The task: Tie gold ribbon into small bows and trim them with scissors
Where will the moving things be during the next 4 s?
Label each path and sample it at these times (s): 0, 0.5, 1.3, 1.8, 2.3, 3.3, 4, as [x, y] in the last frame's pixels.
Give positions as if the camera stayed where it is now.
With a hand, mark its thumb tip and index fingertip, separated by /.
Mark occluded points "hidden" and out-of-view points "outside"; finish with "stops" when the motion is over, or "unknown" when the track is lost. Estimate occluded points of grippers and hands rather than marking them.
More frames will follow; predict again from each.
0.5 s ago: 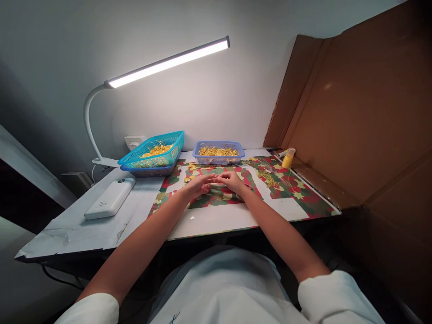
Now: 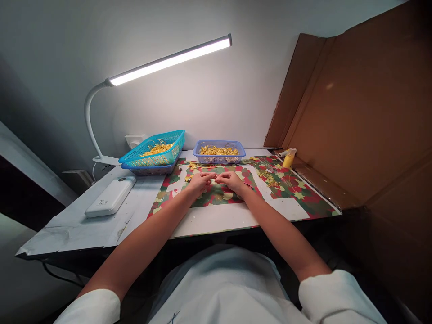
red thread-snip scissors: [249, 186] [249, 186] [249, 186] [249, 186] [249, 186] [238, 179] [226, 180]
left hand: [220, 174]/[217, 176] [217, 171]/[214, 175] [211, 168]/[208, 171] [216, 170]/[212, 173] [209, 169]/[204, 177] [217, 172]/[214, 178] [219, 173]/[213, 180]
right hand: [216, 181]/[217, 183] [215, 182]/[217, 184] [218, 182]/[219, 185] [211, 182]/[212, 183] [219, 178]/[220, 181] [234, 178]/[237, 183] [220, 174]/[225, 183]

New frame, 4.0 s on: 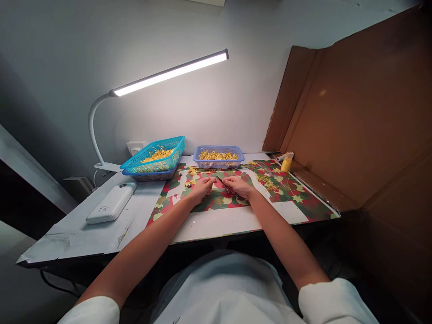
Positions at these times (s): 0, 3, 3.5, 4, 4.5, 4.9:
red thread-snip scissors: [225, 184] [244, 185] stops
small gold ribbon bow: [188, 184] [188, 184] [190, 184] [206, 170] [212, 179] [212, 178]
left hand: [218, 177]/[212, 184] [234, 195]/[231, 200] [192, 184]/[188, 183] [206, 172]/[201, 171] [211, 180]/[211, 172] [210, 181]/[211, 172]
right hand: [220, 179]/[225, 187] [218, 171]/[217, 175] [234, 167]/[236, 175] [221, 174]/[220, 173] [218, 182]/[215, 183] [218, 182]/[215, 183]

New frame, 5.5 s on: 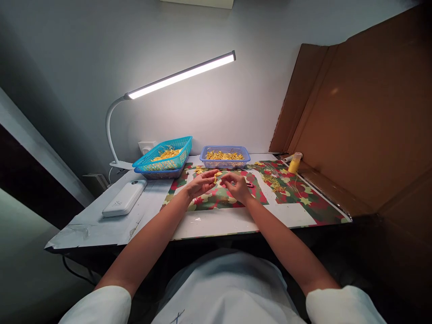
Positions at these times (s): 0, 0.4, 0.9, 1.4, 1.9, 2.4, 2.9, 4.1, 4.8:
small gold ribbon bow: [217, 178] [219, 180] [221, 177] [220, 182] [217, 188] [219, 186] [219, 187] [224, 192] [223, 182]
left hand: [215, 180]/[217, 171] [217, 182]/[220, 173] [219, 180]/[219, 172] [221, 188]/[225, 181] [218, 186]/[219, 180] [207, 183]/[206, 181] [215, 179]/[214, 175] [221, 182]/[219, 181] [223, 183]/[218, 181]
right hand: [223, 181]/[221, 182] [219, 181]/[219, 183] [221, 178]/[221, 176] [219, 178]/[220, 182] [235, 166]/[234, 167] [220, 179]/[222, 178] [216, 180]/[221, 179] [220, 175]/[221, 178] [227, 176]/[234, 184]

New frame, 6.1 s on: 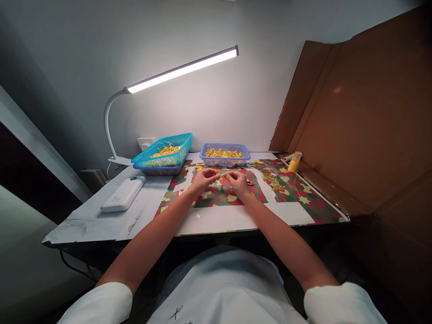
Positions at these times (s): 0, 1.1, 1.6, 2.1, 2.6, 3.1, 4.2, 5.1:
thin gold thread: [223, 175] hidden hidden hidden hidden hidden [227, 171] [234, 179]
left hand: [222, 176]/[218, 175] [221, 177]/[215, 177] [223, 179]/[220, 180] [222, 176]/[216, 176] [222, 176]/[216, 176] [221, 179]/[219, 180] [220, 181]/[218, 183] [227, 179]/[226, 182]
right hand: [224, 173]/[223, 177] [224, 178]/[227, 182] [225, 176]/[228, 182] [224, 177]/[228, 182] [225, 177]/[228, 182] [225, 175]/[226, 181] [230, 164]/[231, 168] [238, 167]/[241, 171]

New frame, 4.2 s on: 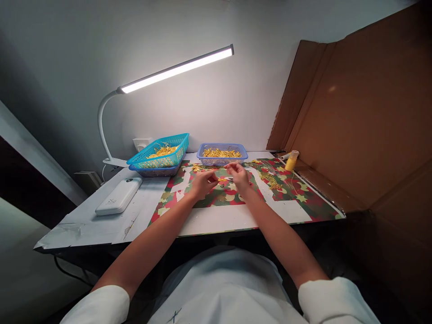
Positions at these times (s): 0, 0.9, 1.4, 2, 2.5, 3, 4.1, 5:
small gold ribbon bow: [222, 181] [225, 183] [223, 187] [221, 194] stops
thin gold thread: [225, 171] [232, 179] hidden hidden hidden [215, 160] [218, 174] [219, 171]
left hand: [219, 181]/[216, 183] [225, 179]/[224, 182] [222, 194]/[220, 197] [220, 187]/[220, 185] [201, 168]/[202, 171] [200, 163]/[202, 166] [213, 174]/[213, 174] [215, 173]/[217, 169]
right hand: [228, 164]/[229, 168] [236, 166]/[239, 171] [228, 170]/[230, 172] [218, 175]/[220, 171] [229, 171]/[226, 172] [224, 168]/[221, 163] [222, 172]/[224, 174] [220, 173]/[221, 169]

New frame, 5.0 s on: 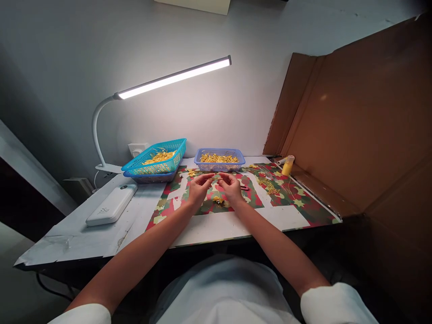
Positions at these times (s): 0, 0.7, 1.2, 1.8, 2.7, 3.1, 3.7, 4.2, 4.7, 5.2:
left hand: [213, 179]/[214, 175] [217, 180]/[217, 179] [216, 179]/[216, 180] [216, 180]/[216, 180] [217, 182]/[216, 184] [220, 197]/[209, 202] [219, 198]/[211, 199] [220, 182]/[217, 184] [220, 194]/[211, 199] [220, 201]/[214, 200]
right hand: [218, 178]/[219, 175] [218, 178]/[217, 179] [218, 178]/[217, 180] [220, 178]/[218, 180] [220, 181]/[220, 182] [221, 181]/[221, 185] [221, 183]/[223, 189] [221, 182]/[219, 184] [222, 183]/[221, 185] [225, 183]/[225, 186]

